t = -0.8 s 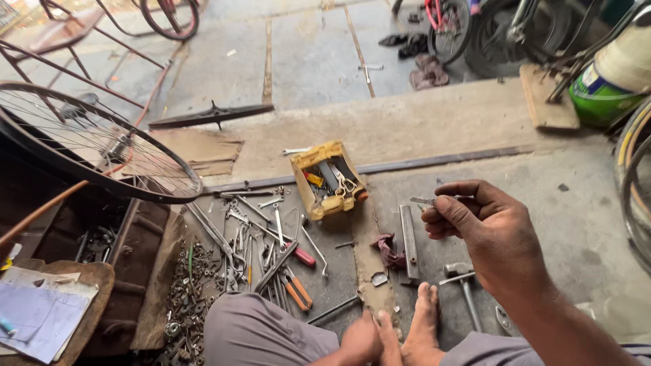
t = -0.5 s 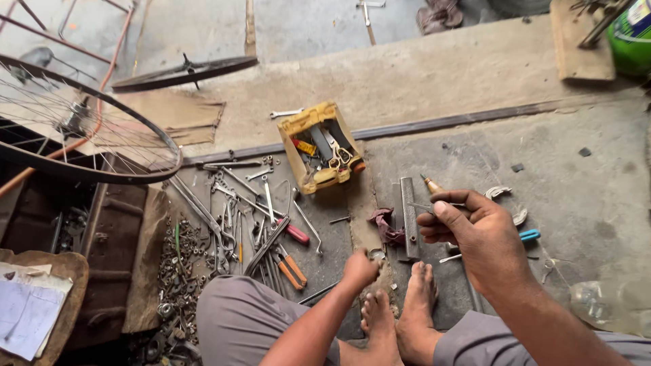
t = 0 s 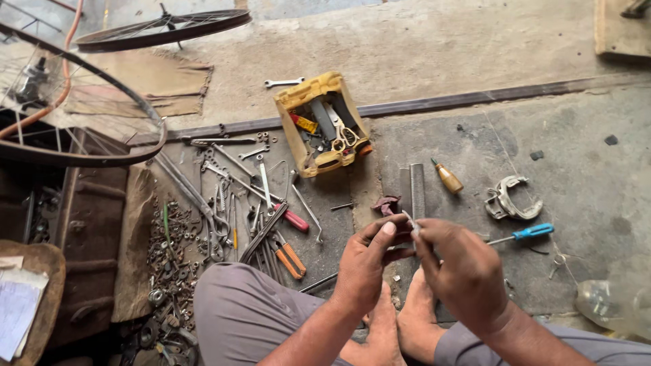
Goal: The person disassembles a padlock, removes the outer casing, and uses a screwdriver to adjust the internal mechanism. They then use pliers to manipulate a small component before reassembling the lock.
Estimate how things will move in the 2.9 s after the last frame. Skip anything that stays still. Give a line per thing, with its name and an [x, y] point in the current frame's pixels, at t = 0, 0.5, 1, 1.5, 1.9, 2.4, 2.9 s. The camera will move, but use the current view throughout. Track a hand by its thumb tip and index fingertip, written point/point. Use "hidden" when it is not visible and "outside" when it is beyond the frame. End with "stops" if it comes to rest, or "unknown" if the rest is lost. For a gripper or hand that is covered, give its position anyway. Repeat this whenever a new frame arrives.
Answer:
small silver key: [412, 222] [404, 234] [398, 249] [390, 253] [380, 254] hidden hidden
left hand: [391, 228]/[406, 223] [397, 235]/[402, 238] [389, 251]/[392, 255] [382, 254]/[383, 260] [373, 257]/[374, 258] [337, 264]/[329, 263] [314, 299]/[307, 297]
right hand: [418, 239]/[428, 230] [408, 250]/[413, 233] [404, 257]/[400, 252] [397, 260]/[395, 257] [385, 259]/[383, 256] [364, 257]/[367, 250] [349, 274]/[353, 270]

